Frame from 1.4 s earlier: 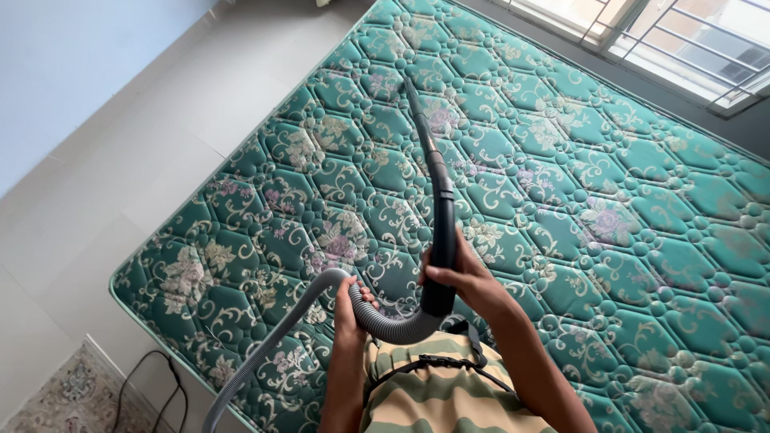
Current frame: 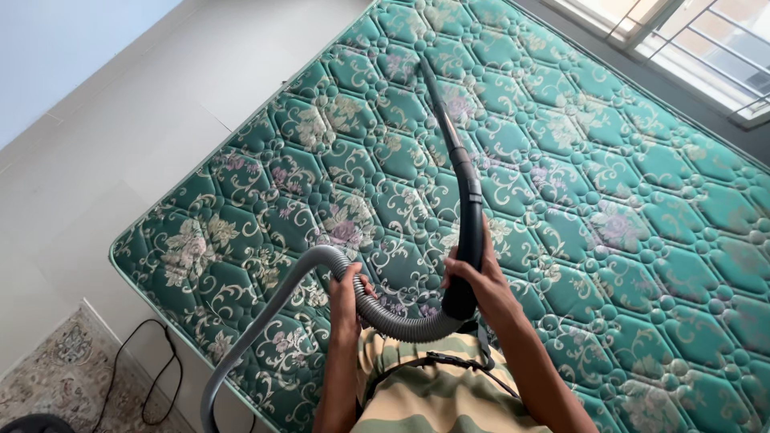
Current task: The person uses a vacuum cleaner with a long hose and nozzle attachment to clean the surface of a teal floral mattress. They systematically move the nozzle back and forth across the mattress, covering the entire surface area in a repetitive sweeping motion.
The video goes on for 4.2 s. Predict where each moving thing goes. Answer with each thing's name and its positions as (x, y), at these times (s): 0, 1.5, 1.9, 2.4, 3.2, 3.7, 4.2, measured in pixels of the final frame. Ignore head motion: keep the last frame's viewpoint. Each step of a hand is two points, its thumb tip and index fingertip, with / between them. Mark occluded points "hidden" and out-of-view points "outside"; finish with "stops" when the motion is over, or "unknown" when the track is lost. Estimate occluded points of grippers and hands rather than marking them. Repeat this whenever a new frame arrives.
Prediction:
black vacuum wand with nozzle: (464, 174) (453, 171) (445, 167) (444, 167) (449, 167) (442, 168) (464, 186)
grey ribbed vacuum hose: (336, 260) (337, 258) (335, 258) (333, 264) (334, 264) (335, 263) (336, 281)
left hand: (357, 266)/(355, 268) (359, 265)/(358, 270) (360, 265)/(358, 269) (358, 270)/(356, 274) (356, 268)/(356, 273) (357, 269)/(356, 271) (355, 290)/(356, 297)
right hand: (452, 265)/(480, 213) (439, 256)/(470, 209) (430, 245)/(461, 202) (431, 242)/(459, 199) (439, 243)/(463, 201) (432, 246)/(461, 202) (463, 241)/(458, 239)

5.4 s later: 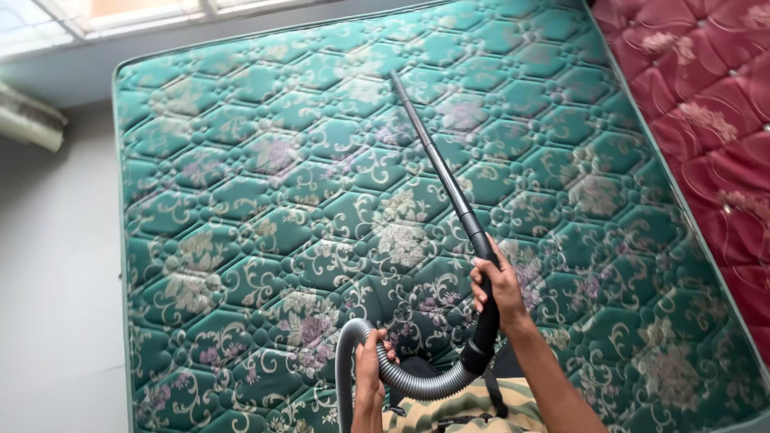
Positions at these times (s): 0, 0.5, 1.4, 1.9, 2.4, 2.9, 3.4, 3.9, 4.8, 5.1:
black vacuum wand with nozzle: (466, 216) (565, 216) (680, 213) (682, 184) (650, 173) (627, 159) (611, 151) (614, 146) (495, 237) (464, 304)
grey ribbed vacuum hose: (362, 330) (413, 313) (493, 303) (493, 288) (468, 288) (463, 296) (451, 299) (460, 308) (447, 407) outside
left hand: (376, 330)/(384, 333) (427, 313)/(431, 318) (505, 300)/(511, 303) (504, 283)/(510, 287) (473, 274)/(477, 283) (467, 285)/(471, 290) (455, 284)/(459, 290) (466, 296)/(470, 303) (476, 392)/(476, 394) outside
right hand: (478, 263)/(485, 233) (561, 253)/(576, 227) (699, 254)/(688, 228) (692, 222)/(692, 197) (651, 204)/(657, 183) (622, 184)/(631, 166) (613, 182)/(615, 161) (620, 183)/(621, 156) (537, 273)/(508, 236) (516, 330)/(478, 294)

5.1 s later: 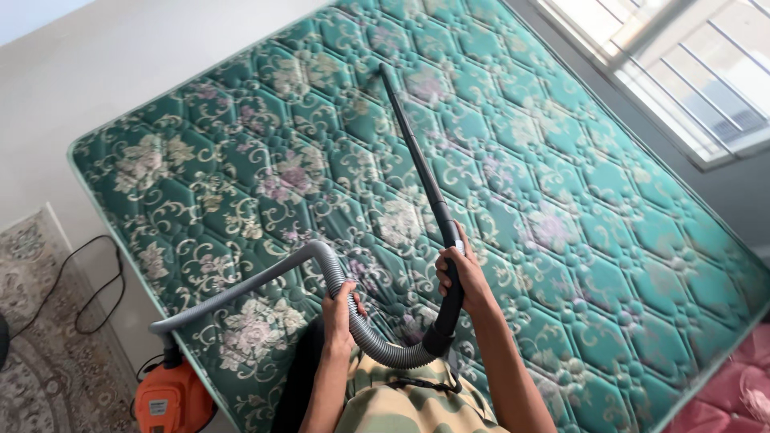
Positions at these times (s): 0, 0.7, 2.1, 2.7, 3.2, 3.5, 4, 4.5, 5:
black vacuum wand with nozzle: (438, 207) (341, 181) (455, 198) (476, 208) (487, 196) (465, 199) (471, 186) (448, 183) (455, 167)
grey ribbed vacuum hose: (327, 257) (241, 244) (324, 222) (329, 237) (330, 230) (335, 235) (322, 228) (332, 230) (328, 233)
left hand: (351, 285)/(350, 287) (262, 278)/(262, 279) (335, 233)/(338, 239) (342, 247)/(345, 253) (346, 241)/(346, 247) (348, 244)/(349, 251) (335, 241)/(337, 247) (343, 240)/(346, 247) (341, 243)/(344, 249)
right hand: (445, 253)/(455, 220) (348, 224)/(361, 195) (431, 248)/(471, 219) (454, 253)/(491, 217) (447, 254)/(498, 218) (428, 273)/(474, 224) (415, 272)/(463, 224) (392, 287)/(447, 228) (398, 268)/(453, 212)

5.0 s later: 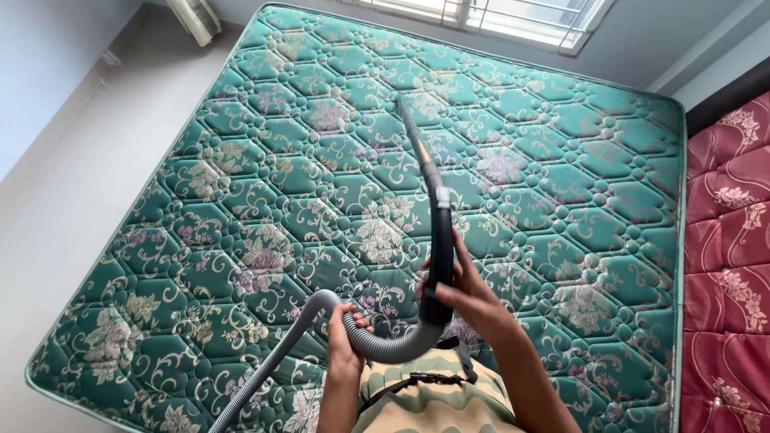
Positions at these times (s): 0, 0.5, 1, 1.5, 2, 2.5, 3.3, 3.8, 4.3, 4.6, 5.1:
black vacuum wand with nozzle: (438, 192) (453, 182) (440, 198) (445, 194) (444, 192) (433, 213) (431, 195) (408, 191) (410, 169) (394, 190) (428, 185)
grey ribbed vacuum hose: (330, 301) (331, 298) (337, 292) (322, 297) (322, 302) (327, 302) (322, 297) (329, 297) (322, 302) (325, 305) (305, 312)
left hand: (347, 304)/(351, 308) (350, 301)/(353, 306) (352, 295)/(358, 299) (341, 299)/(344, 303) (342, 305)/(345, 311) (344, 309)/(348, 313) (340, 300)/(343, 305) (347, 299)/(350, 306) (339, 297)/(342, 304) (345, 305)/(350, 310) (326, 311)/(329, 317)
right hand: (438, 292)/(449, 228) (445, 263)/(465, 212) (437, 306)/(457, 236) (438, 282)/(459, 222) (439, 288)/(459, 225) (440, 318)/(450, 246) (436, 299)/(435, 237) (427, 286)/(422, 227) (420, 259)/(416, 213) (420, 292)/(407, 233) (418, 249)/(432, 212)

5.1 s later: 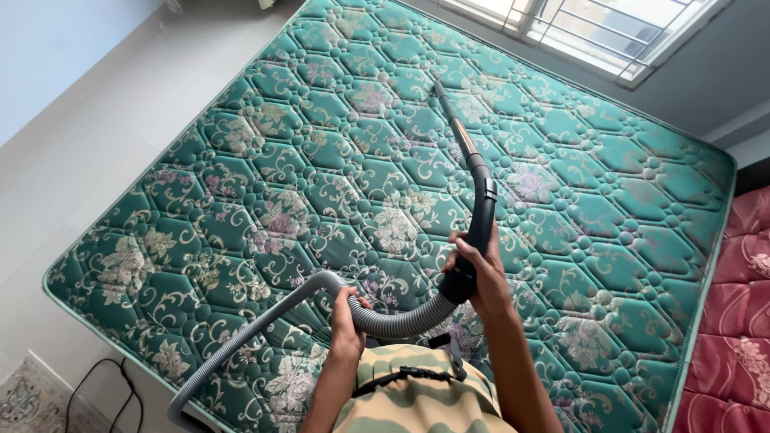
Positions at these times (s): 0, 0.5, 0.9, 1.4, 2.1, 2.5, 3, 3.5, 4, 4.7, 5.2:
black vacuum wand with nozzle: (482, 180) (442, 213) (384, 229) (379, 213) (379, 207) (352, 215) (291, 266) (238, 285) (258, 296) (369, 270) (400, 258)
grey ribbed vacuum hose: (332, 283) (287, 309) (281, 313) (294, 313) (331, 338) (333, 357) (300, 402) outside outside outside outside
left hand: (352, 285)/(354, 292) (307, 324)/(308, 326) (284, 310)/(294, 317) (301, 299)/(304, 306) (342, 329)/(342, 333) (351, 349)/(348, 353) (320, 393)/(319, 399) outside outside (370, 423)/(369, 423) (420, 432)/outside
right hand: (461, 242)/(479, 209) (421, 282)/(448, 253) (381, 327)/(410, 278) (388, 282)/(418, 239) (444, 263)/(422, 211) (423, 256)/(395, 212) (367, 302)/(332, 257) (306, 330)/(280, 276) (325, 340)/(305, 286) (448, 296)/(409, 251) (477, 272)/(426, 237)

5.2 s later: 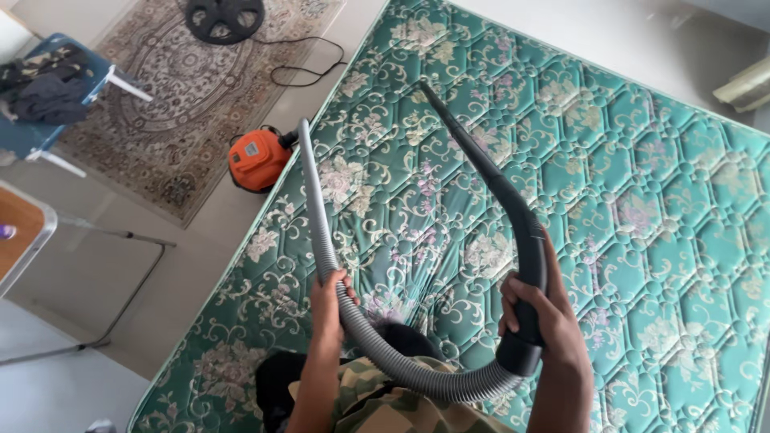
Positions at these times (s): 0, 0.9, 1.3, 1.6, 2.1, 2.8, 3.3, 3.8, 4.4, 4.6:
black vacuum wand with nozzle: (508, 198) (478, 193) (453, 175) (424, 162) (411, 167) (426, 192) (451, 214) (491, 236) (508, 251) (505, 258)
grey ribbed vacuum hose: (327, 267) (314, 259) (307, 248) (293, 236) (272, 214) (278, 199) (295, 214) (331, 245) stops
left hand: (341, 271)/(338, 271) (326, 261)/(325, 262) (320, 256)/(321, 256) (305, 241)/(305, 244) (281, 224)/(285, 226) (283, 211)/(283, 214) (302, 227)/(304, 229) (339, 255)/(339, 257) stops
right hand: (516, 287)/(540, 227) (481, 277)/(508, 218) (446, 249)/(479, 196) (412, 234)/(447, 187) (381, 225)/(428, 185) (398, 260)/(442, 240) (428, 282)/(468, 256) (474, 309)/(512, 275) (488, 324)/(526, 287) (489, 336)/(522, 286)

